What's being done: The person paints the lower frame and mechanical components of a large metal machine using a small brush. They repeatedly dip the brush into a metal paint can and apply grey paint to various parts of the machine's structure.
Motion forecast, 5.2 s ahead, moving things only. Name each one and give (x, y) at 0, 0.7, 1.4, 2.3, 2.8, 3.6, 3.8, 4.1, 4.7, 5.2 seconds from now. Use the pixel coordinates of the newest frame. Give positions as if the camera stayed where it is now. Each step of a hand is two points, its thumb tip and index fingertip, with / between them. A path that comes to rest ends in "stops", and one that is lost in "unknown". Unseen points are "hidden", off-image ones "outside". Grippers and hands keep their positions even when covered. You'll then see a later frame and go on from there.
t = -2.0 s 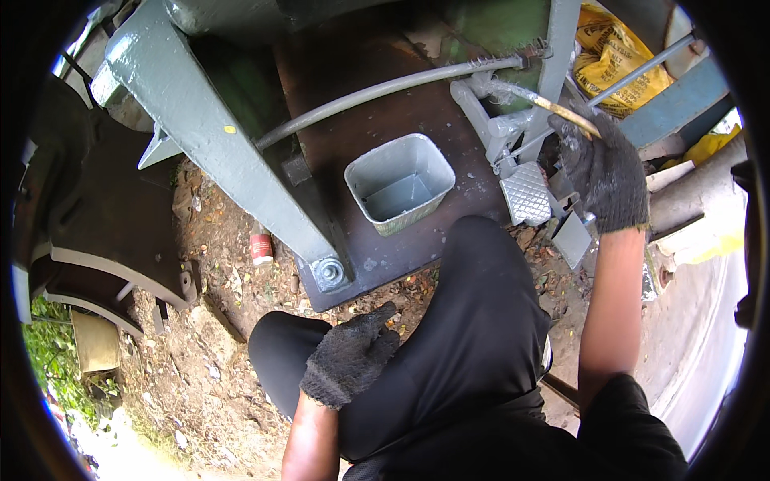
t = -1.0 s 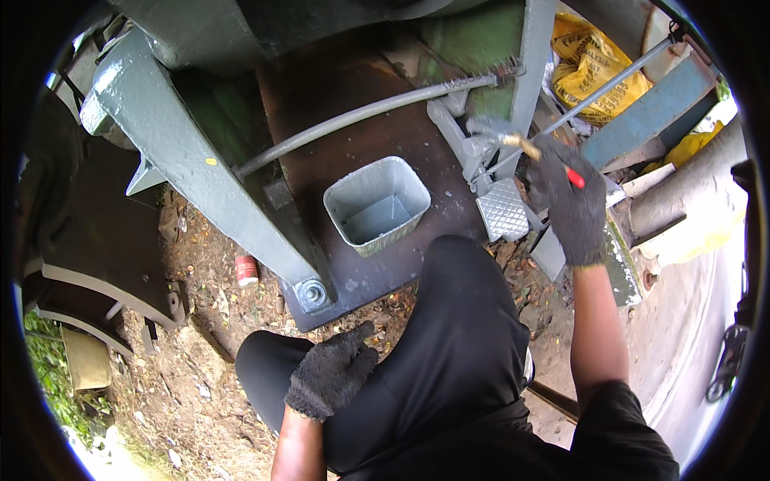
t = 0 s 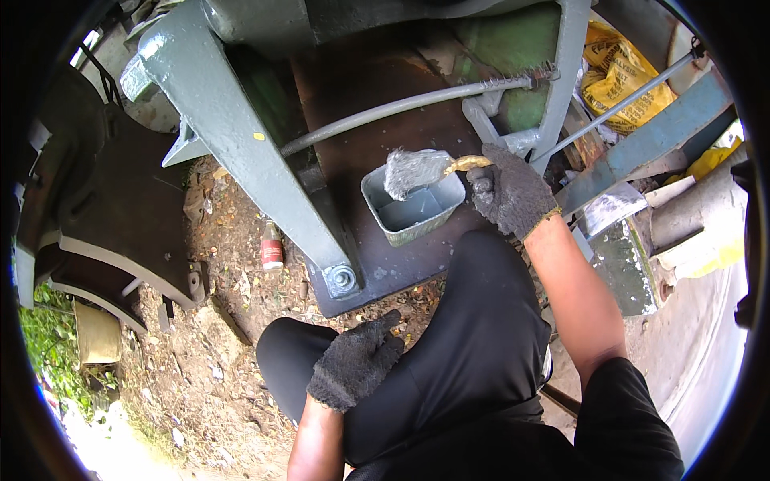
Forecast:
small paintbrush with red-tipped wooden handle: (460, 164) (413, 180) (430, 179) (522, 114) (546, 142) (530, 125) (550, 154) (538, 118) (522, 165) (512, 208)
left hand: (400, 345)/(394, 317) (400, 349)/(396, 318) (403, 348)/(398, 318) (403, 350)/(397, 320) (401, 348)/(396, 322) (401, 344)/(396, 315) (400, 348)/(395, 318) (399, 343)/(393, 315) (399, 344)/(393, 315) (403, 331)/(399, 294)
right hand: (487, 145)/(481, 156) (405, 184)/(417, 187) (432, 160)/(438, 164) (538, 94)/(533, 90) (568, 139)/(557, 127) (555, 128)/(543, 113) (576, 160)/(560, 143) (567, 131)/(554, 115) (541, 188)/(537, 167) (530, 234)/(526, 210)

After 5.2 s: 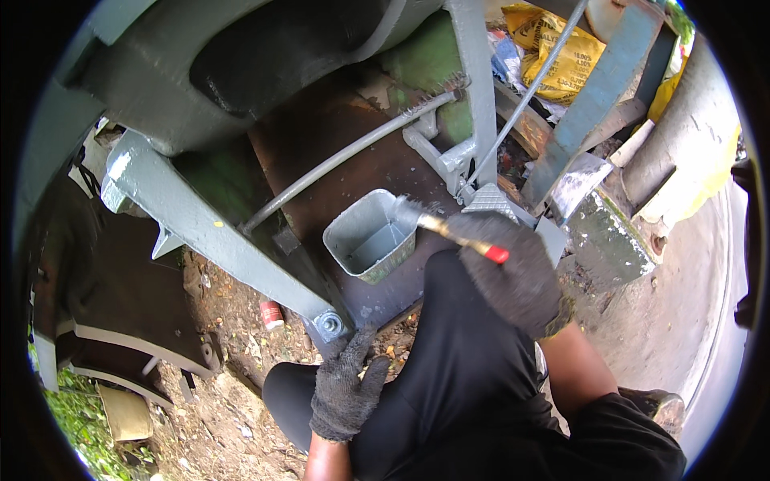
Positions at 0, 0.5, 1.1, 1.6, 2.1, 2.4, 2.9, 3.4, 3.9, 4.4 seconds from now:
small paintbrush with red-tipped wooden handle: (443, 227) (331, 218) (352, 94) (362, 92) (380, 86) (391, 90) (388, 96) (386, 98) (382, 93) (368, 93)
left hand: (385, 360)/(372, 327) (361, 217)/(351, 184) (347, 84)/(350, 86) (363, 80)/(367, 92) (384, 81)/(383, 95) (382, 74)/(386, 86) (382, 82)/(385, 87) (383, 81)/(384, 89) (386, 80)/(386, 91) (371, 83)/(375, 92)
right hand: (467, 246)/(457, 226) (391, 324)/(376, 276) (363, 328)/(362, 323) (353, 313)/(355, 314) (357, 319)/(359, 319) (359, 323)/(359, 321) (360, 318)/(361, 318) (364, 310)/(367, 314) (368, 317)/(364, 316) (365, 317)/(361, 313)

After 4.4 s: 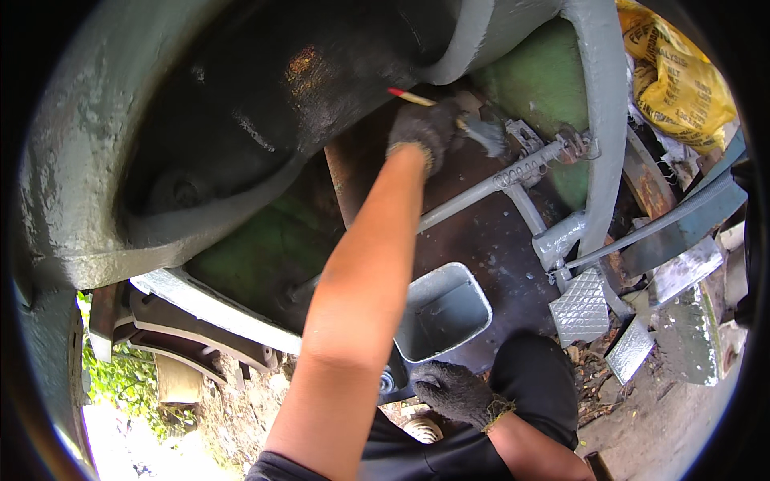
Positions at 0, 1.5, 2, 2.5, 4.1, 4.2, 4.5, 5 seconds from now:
small paintbrush with red-tipped wooden handle: (454, 118) (502, 120) (466, 126) (461, 116) (484, 130) (473, 127) (483, 116) (481, 122)
left hand: (457, 105)/(463, 116) (513, 133)/(513, 121) (490, 140)/(478, 129) (474, 122)/(467, 121) (481, 113)/(487, 118) (478, 114)/(486, 117) (488, 107)/(493, 107) (492, 109)/(493, 119)
right hand: (416, 388)/(414, 380) (417, 398)/(413, 387) (415, 395)/(412, 384) (416, 392)/(416, 387) (417, 402)/(411, 389) (418, 404)/(411, 391) (420, 396)/(416, 393) (411, 398)/(407, 387)

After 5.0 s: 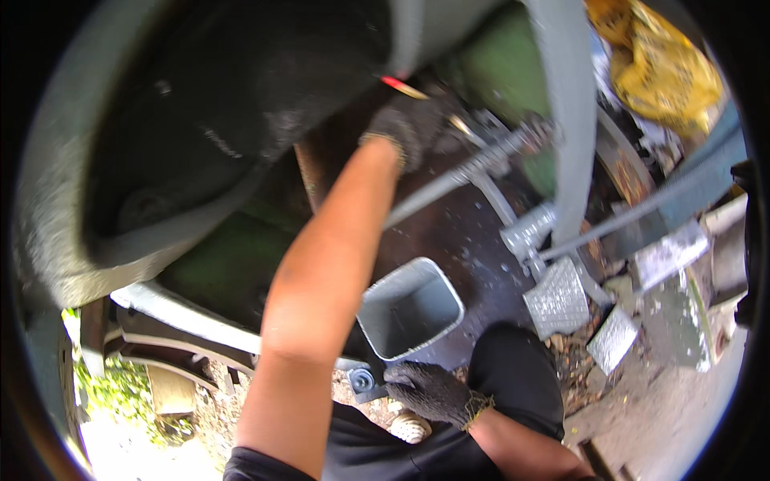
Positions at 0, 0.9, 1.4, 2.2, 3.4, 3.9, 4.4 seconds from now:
small paintbrush with red-tipped wooden handle: (445, 114) (418, 76) (456, 116) (409, 95) (374, 292) (388, 375) (388, 423)
left hand: (456, 101)/(459, 111) (440, 91)/(441, 90) (453, 114)/(453, 110) (426, 105)/(430, 93) (387, 278)/(412, 241) (403, 402)/(425, 352) (405, 443)/(406, 408)
right hand: (392, 395)/(387, 384) (371, 386)/(373, 382) (373, 382)/(370, 375) (370, 382)/(368, 376) (386, 412)/(381, 401) (408, 440)/(423, 371) (411, 457)/(416, 429)

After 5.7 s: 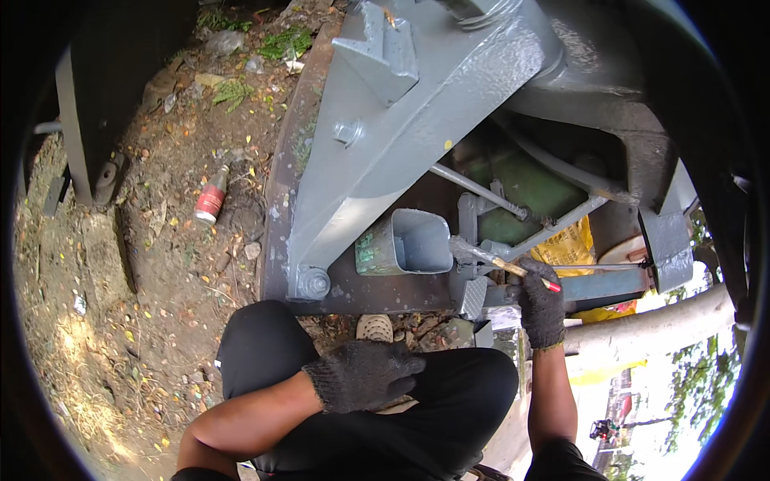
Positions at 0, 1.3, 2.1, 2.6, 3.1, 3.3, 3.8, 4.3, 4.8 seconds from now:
small paintbrush with red-tipped wooden handle: (499, 262) (431, 240) (416, 239) (485, 255) (507, 246) (544, 238) (504, 152) hidden hidden
left hand: (406, 381)/(410, 365) (400, 328)/(400, 318) (388, 323)/(395, 303) (393, 319)/(395, 302) stops
right hand: (525, 271)/(518, 262) (440, 235)/(440, 232) (424, 236)/(424, 233) (508, 255)/(497, 251) (526, 252)/(523, 244) (568, 248)/(558, 236) (490, 157)/(494, 142) (489, 140)/(493, 130) (488, 131)/(494, 119)

